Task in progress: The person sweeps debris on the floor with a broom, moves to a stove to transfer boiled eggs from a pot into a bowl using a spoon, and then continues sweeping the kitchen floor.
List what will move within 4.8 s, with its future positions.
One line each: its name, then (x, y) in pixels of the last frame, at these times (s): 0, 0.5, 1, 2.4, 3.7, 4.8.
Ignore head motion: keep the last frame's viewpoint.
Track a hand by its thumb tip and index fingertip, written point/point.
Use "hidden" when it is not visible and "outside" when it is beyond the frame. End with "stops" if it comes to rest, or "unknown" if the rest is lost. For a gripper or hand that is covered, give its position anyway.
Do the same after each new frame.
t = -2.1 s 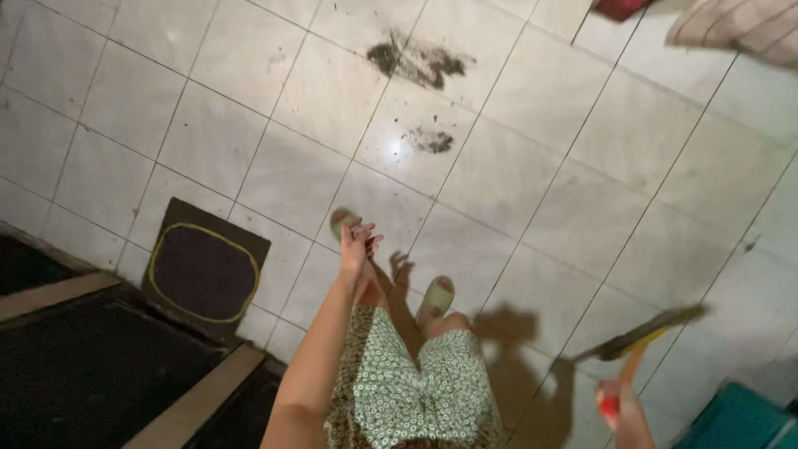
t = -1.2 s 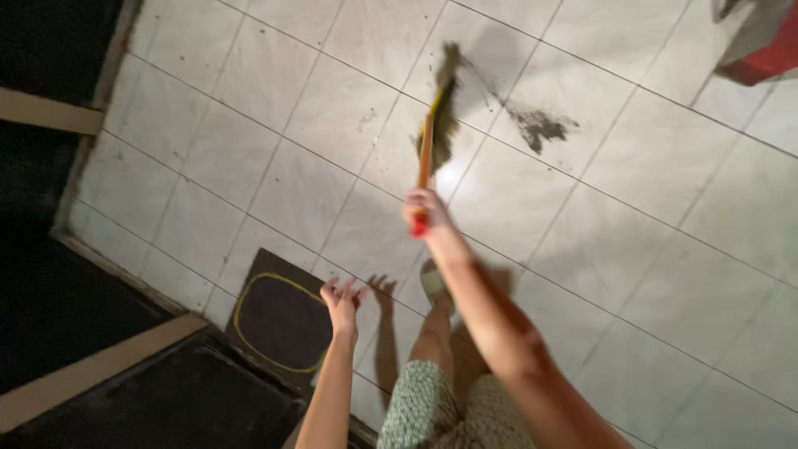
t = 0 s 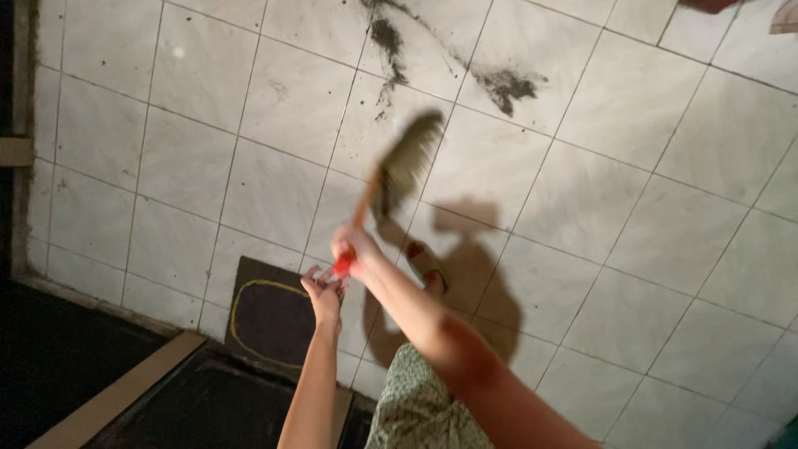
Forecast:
broom with orange handle: (372, 193) (622, 200) (782, 153) outside outside outside
left hand: (337, 279)/(319, 264) (398, 209)/(384, 193) (491, 162)/(475, 132) (467, 88)/(449, 68) outside outside
right hand: (339, 228)/(348, 233) (756, 419)/(733, 413) (728, 177)/(724, 183) (631, 38)/(627, 44) outside outside

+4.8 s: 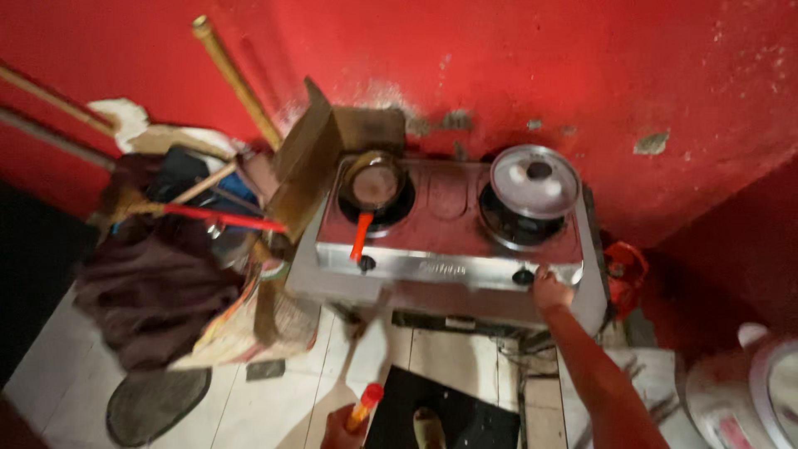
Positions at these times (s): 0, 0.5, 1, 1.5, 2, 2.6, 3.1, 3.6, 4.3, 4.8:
broom with orange handle: (358, 414) (364, 378) (367, 386) (336, 373) (333, 367) (335, 382) (327, 382) (310, 407) outside outside
glass pot lid with black knob: (535, 180) (535, 180) (535, 180) (535, 180) (533, 176) (535, 181) (447, 148) (378, 178) hidden hidden
left hand: (370, 407)/(366, 404) (378, 366)/(369, 379) (374, 385)/(371, 384) (350, 366)/(348, 368) (351, 358)/(341, 372) (347, 371)/(345, 371) (338, 369)/(340, 382) (321, 395)/(321, 406) outside outside
right hand: (532, 281)/(542, 268) (515, 284)/(516, 276) (487, 337)/(490, 323) (558, 176)/(561, 165) (545, 178)/(549, 165) (532, 176)/(560, 158) (443, 155)/(456, 123) (374, 178)/(389, 162) (300, 284)/(308, 281) outside

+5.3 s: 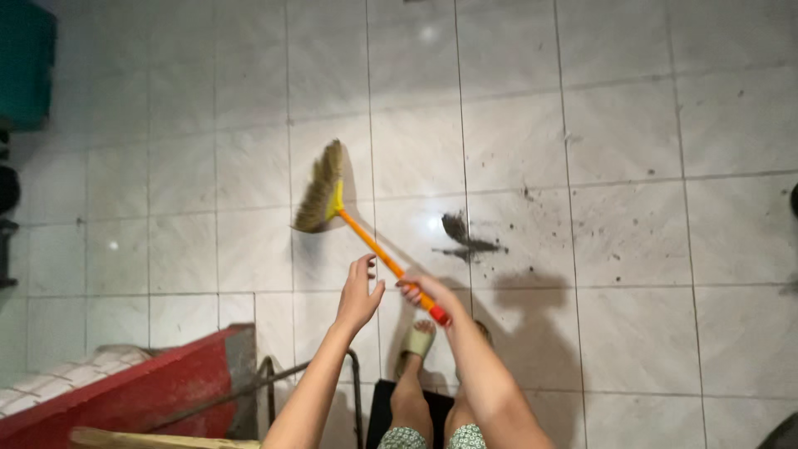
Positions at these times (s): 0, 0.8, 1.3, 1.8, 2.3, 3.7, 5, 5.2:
broom with orange handle: (357, 228) (594, 313) (482, 122) outside outside hidden outside outside
dark dirt debris: (464, 237) (593, 279) hidden hidden hidden hidden hidden hidden
left hand: (382, 289)/(372, 260) (422, 309)/(414, 274) (320, 114)/(319, 99) outside outside outside outside outside
right hand: (399, 278)/(397, 285) (692, 388)/(684, 395) (482, 49)/(478, 53) outside outside outside outside outside

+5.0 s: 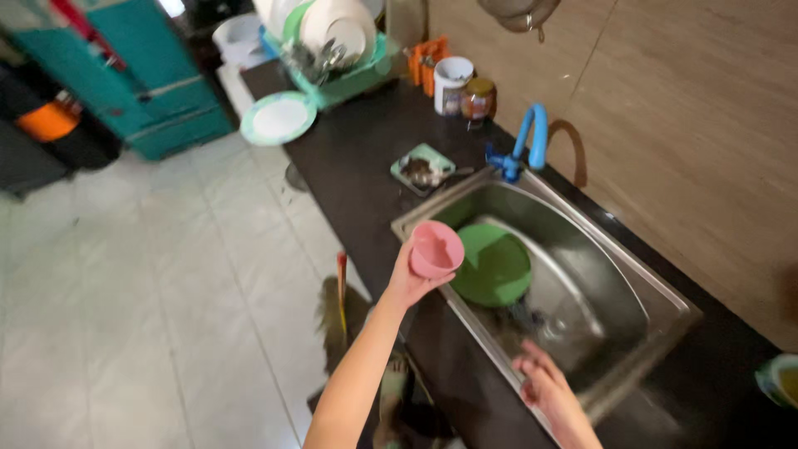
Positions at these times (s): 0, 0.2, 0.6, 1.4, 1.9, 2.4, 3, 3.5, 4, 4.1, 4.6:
pink plastic bowl: (435, 249) (411, 210) (402, 181) (524, 214) (530, 207) (532, 213) (513, 204) (507, 205) (406, 273) (348, 319) outside
metal spoon: hidden hidden hidden hidden hidden (340, 9) (463, 136) (452, 175) (340, 340) (322, 389) outside
left hand: (411, 238)/(436, 237) (385, 196)/(408, 198) (380, 159)/(405, 167) (436, 164)/(439, 163) (319, 69)/(311, 50) (340, 13)/(342, 3) (488, 156)/(489, 139) (471, 174)/(476, 155) (347, 294)/(363, 301) (301, 326)/(329, 335) outside
right hand: (532, 368)/(528, 351) (489, 236)/(500, 214) (466, 156)/(494, 134) (529, 214)/(535, 219) (533, 207)/(540, 207) (535, 218)/(544, 215) (520, 205)/(525, 205) (514, 211)/(525, 206) (416, 282)/(417, 270) (362, 325)/(359, 314) outside

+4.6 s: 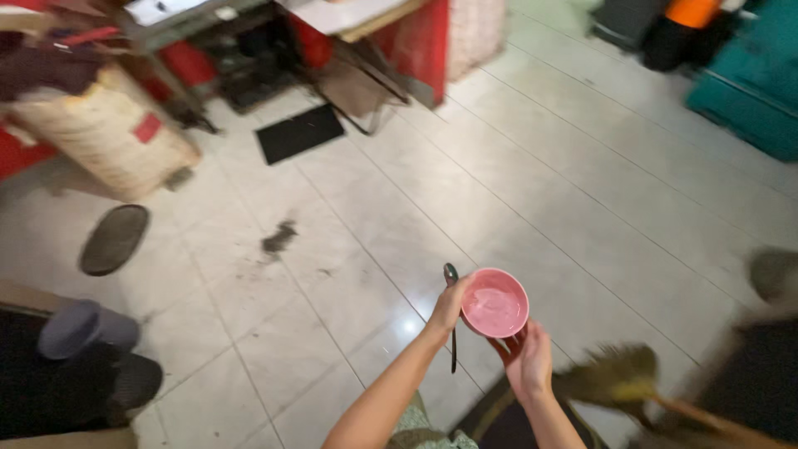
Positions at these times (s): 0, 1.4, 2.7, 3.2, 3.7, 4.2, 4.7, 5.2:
pink plastic bowl: (494, 303) (261, 38) outside outside outside outside outside outside
metal spoon: (453, 317) (317, 23) outside outside outside outside outside outside
left hand: (467, 275)/(479, 279) (238, 35)/(249, 43) outside outside outside outside outside outside
right hand: (534, 324)/(510, 312) (327, 22)/(323, 31) outside outside outside outside outside outside

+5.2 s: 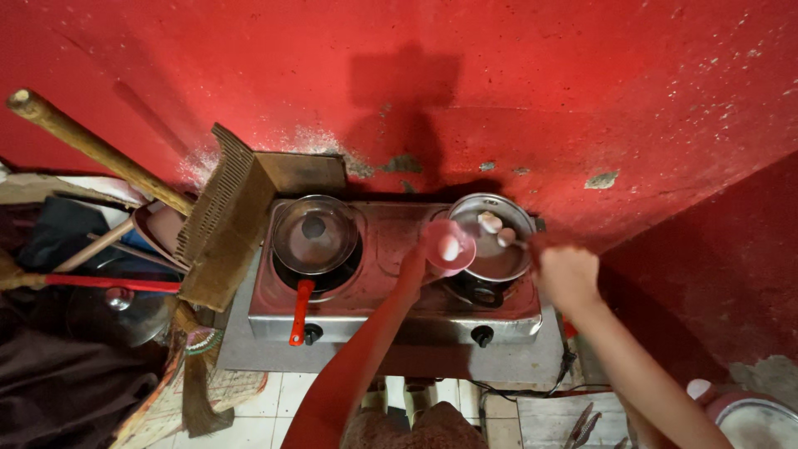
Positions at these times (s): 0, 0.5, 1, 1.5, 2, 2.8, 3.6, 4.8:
pink plastic bowl: (448, 247) (430, 242) (419, 247) (415, 249) (418, 252) (461, 251) (448, 251) (423, 253)
metal spoon: (516, 242) (513, 238) (503, 229) (488, 235) (492, 234) (500, 259) (510, 253) (493, 243)
white boiled egg: (449, 248) (438, 240) (427, 244) (421, 245) (427, 248) (452, 253) (439, 261) (415, 265)
cracked boiled egg: (490, 222) (490, 222) (483, 216) (471, 219) (473, 215) (468, 245) (459, 255) (420, 276)
brownish boiled egg: (505, 237) (505, 237) (505, 237) (505, 237) (505, 237) (505, 237) (505, 237) (436, 251)
left hand: (424, 239)/(433, 244) (405, 237)/(415, 238) (394, 241)/(405, 241) (388, 239)/(400, 240) (394, 243)/(405, 247) (438, 243)/(445, 248) (424, 241)/(438, 246) (400, 249)/(413, 251)
right hand: (535, 264)/(538, 248) (533, 246)/(538, 248) (517, 232)/(529, 238) (500, 236)/(503, 240) (508, 237)/(510, 238) (522, 263)/(522, 260) (511, 260)/(525, 261) (514, 248)/(520, 247)

